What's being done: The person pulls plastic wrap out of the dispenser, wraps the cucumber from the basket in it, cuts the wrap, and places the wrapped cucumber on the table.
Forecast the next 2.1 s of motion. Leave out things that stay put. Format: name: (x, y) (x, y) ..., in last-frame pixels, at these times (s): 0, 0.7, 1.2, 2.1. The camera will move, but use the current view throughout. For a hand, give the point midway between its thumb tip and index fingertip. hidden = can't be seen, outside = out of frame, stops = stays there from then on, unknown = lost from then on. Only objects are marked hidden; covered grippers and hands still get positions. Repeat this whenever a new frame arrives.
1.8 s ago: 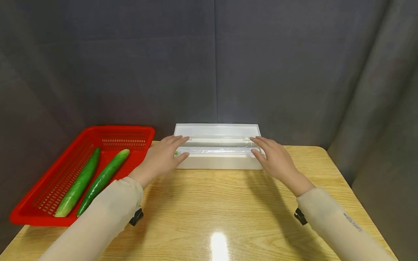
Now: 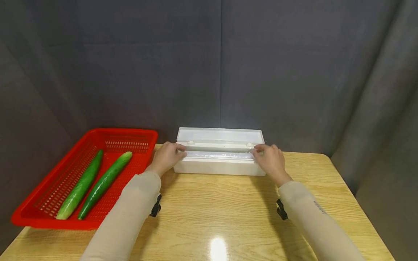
left hand: (188, 150) (187, 148) (186, 145) (183, 139)

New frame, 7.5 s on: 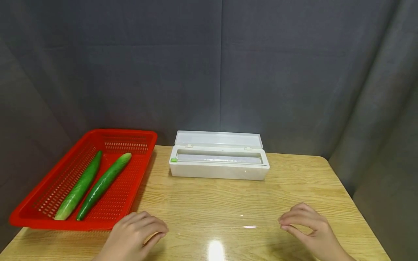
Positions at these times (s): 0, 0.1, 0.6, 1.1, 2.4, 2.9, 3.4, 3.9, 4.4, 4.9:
left hand: (171, 227) (172, 228) (170, 233) (173, 241) (168, 243) (166, 242) (172, 238) (172, 228) (160, 210) (140, 182)
right hand: (278, 221) (276, 225) (269, 237) (264, 240) (268, 243) (267, 236) (270, 230) (269, 217) (265, 207) (270, 206)

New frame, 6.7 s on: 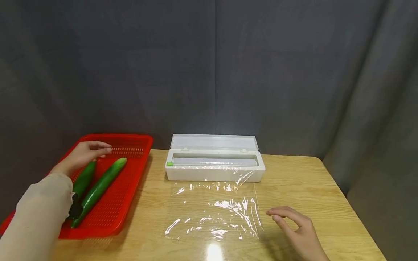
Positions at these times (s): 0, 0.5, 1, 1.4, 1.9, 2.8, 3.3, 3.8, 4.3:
green cucumber: (99, 191) (99, 191) (99, 191) (100, 189) (102, 188) (100, 173) (102, 168) (108, 161) (117, 158)
left hand: (118, 147) (116, 155) (116, 165) (116, 168) (118, 173) (118, 157) (123, 151) (128, 146) (136, 147)

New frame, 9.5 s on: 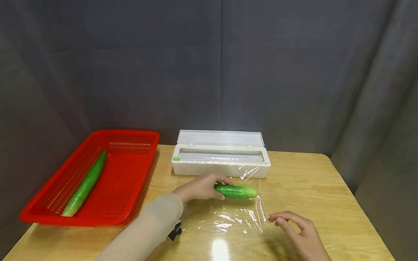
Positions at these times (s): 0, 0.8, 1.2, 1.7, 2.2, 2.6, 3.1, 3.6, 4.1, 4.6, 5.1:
left hand: (229, 189) (230, 193) (230, 192) (229, 193) (223, 199) (216, 209) (203, 218) (191, 221) (179, 221) stops
right hand: (272, 212) (272, 213) (271, 213) (271, 213) (264, 217) (262, 221) (262, 224) (262, 225) (264, 225) (263, 229) (262, 225)

